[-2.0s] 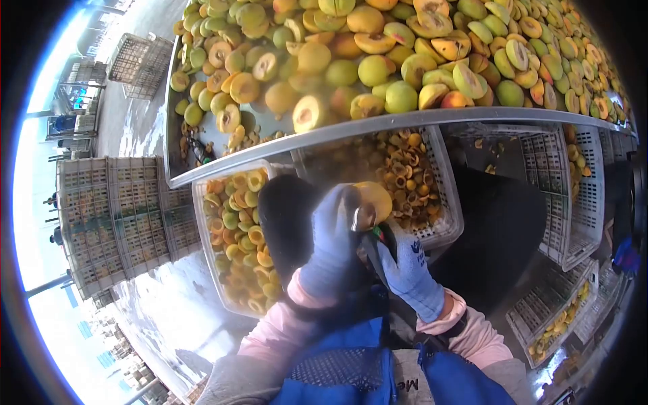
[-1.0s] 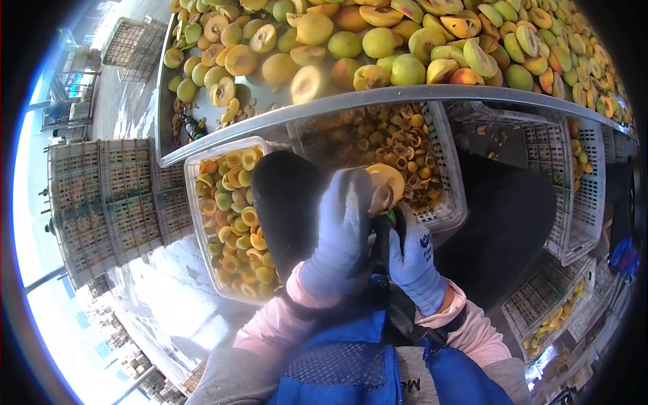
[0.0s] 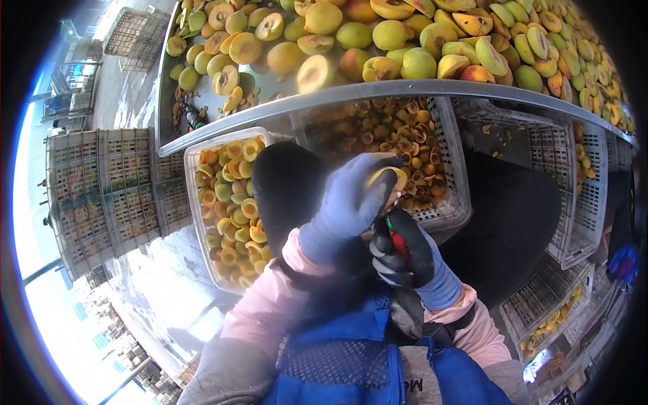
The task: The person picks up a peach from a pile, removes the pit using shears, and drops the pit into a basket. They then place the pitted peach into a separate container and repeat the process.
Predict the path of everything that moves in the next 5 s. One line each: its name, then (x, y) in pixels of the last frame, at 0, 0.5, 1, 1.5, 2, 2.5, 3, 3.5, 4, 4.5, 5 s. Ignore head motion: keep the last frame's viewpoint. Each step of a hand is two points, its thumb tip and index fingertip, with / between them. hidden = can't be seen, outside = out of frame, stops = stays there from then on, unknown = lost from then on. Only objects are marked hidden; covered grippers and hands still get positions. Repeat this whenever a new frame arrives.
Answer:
red and green pitting tool: (395, 236) (391, 229) (396, 208) (396, 199) (394, 210) (393, 217) (391, 217) (390, 238) (392, 218) (396, 210) (387, 195)
yellow peach half: (388, 182) (245, 196) hidden hidden hidden hidden hidden hidden hidden hidden hidden
pale yellow peach half: (314, 74) (314, 74) (333, 62) (387, 173) (383, 185) (386, 191) (382, 190) (390, 196) (304, 192) hidden hidden
orange peach half: (286, 58) (286, 58) (286, 58) (286, 58) (286, 58) (286, 58) (286, 58) (286, 58) (286, 58) (291, 49) (371, 173)
left hand: (390, 174)/(393, 156) (228, 184)/(238, 172) (346, 64)/(325, 50) (377, 162)/(379, 149) (370, 185)/(366, 171) (372, 183)/(372, 180) (375, 190)/(372, 175) (380, 187)/(382, 183) (278, 178)/(296, 175) (296, 49)/(278, 31) (359, 150)/(370, 147)
right hand: (399, 213)/(374, 233) (393, 211)/(387, 238) (401, 187)/(383, 205) (392, 208)/(395, 192) (390, 221)/(395, 205) (389, 228)/(393, 213) (385, 230)/(389, 210) (392, 217)/(381, 244) (397, 202)/(392, 226) (401, 189)/(383, 208) (381, 214)/(385, 189)

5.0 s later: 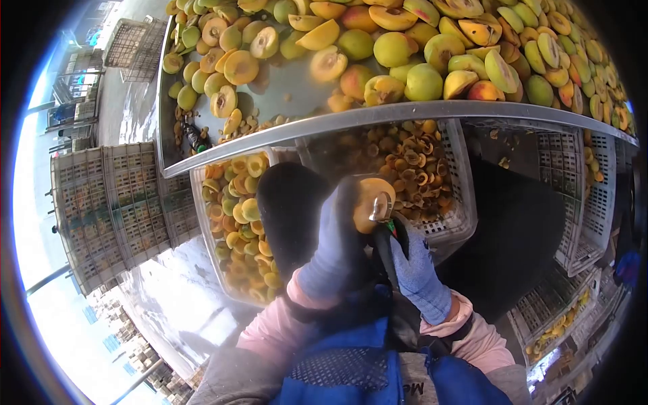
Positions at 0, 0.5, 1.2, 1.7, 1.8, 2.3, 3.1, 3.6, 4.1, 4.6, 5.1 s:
red and green pitting tool: (390, 226) (391, 237) (397, 239) (398, 238) (403, 233) (393, 260) (389, 251) (375, 213) (459, 226) (471, 227) (441, 247)
orange peach half: (374, 202) (380, 212) (387, 207) (391, 213) (395, 209) (394, 220) hidden hidden hidden hidden hidden
yellow-green peach half: (384, 90) (384, 90) (384, 90) (384, 90) (384, 90) (384, 90) (378, 85) (374, 82) (436, 216) (446, 212) (435, 214)
left hand: (360, 186)/(372, 179) (378, 211)/(374, 190) (374, 208)/(372, 192) (385, 211)/(385, 199) (394, 207)/(398, 200) (381, 215)/(391, 207) (397, 91)/(386, 55) (381, 93)/(377, 71) (446, 223)/(444, 200) (451, 215)/(446, 197) (432, 220)/(425, 199)
right hand: (384, 244)/(387, 221) (390, 251)/(388, 235) (390, 255)/(394, 232) (388, 261)/(394, 236) (388, 263)/(391, 239) (402, 244)/(395, 276) (390, 246)/(382, 225) (379, 206)/(368, 199) (446, 234)/(436, 211) (452, 235)/(452, 224) (434, 261)/(436, 241)

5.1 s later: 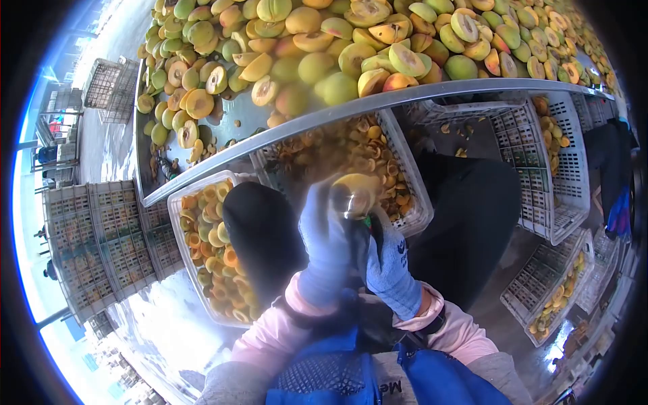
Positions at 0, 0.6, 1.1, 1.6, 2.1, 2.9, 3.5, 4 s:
red and green pitting tool: (366, 220) (362, 220) (354, 224) (354, 229) (349, 231) (343, 234) (350, 235) (356, 229)
yellow-green peach half: (355, 192) (348, 197) (344, 200) (344, 205) (348, 211) (341, 207) (323, 212) hidden
left hand: (342, 192)/(342, 181) (338, 194)/(340, 187) (323, 183)/(344, 179) (336, 192)/(341, 184) (343, 213)/(341, 187) (323, 191)/(346, 197) (322, 205)/(333, 199) (211, 209)/(196, 200)
right hand: (359, 232)/(361, 216) (359, 240)/(361, 214) (348, 238)/(351, 212) (346, 241)/(346, 220) (353, 252)/(350, 233) (352, 223)/(340, 244) (355, 221)/(348, 248) (362, 213)/(344, 224)

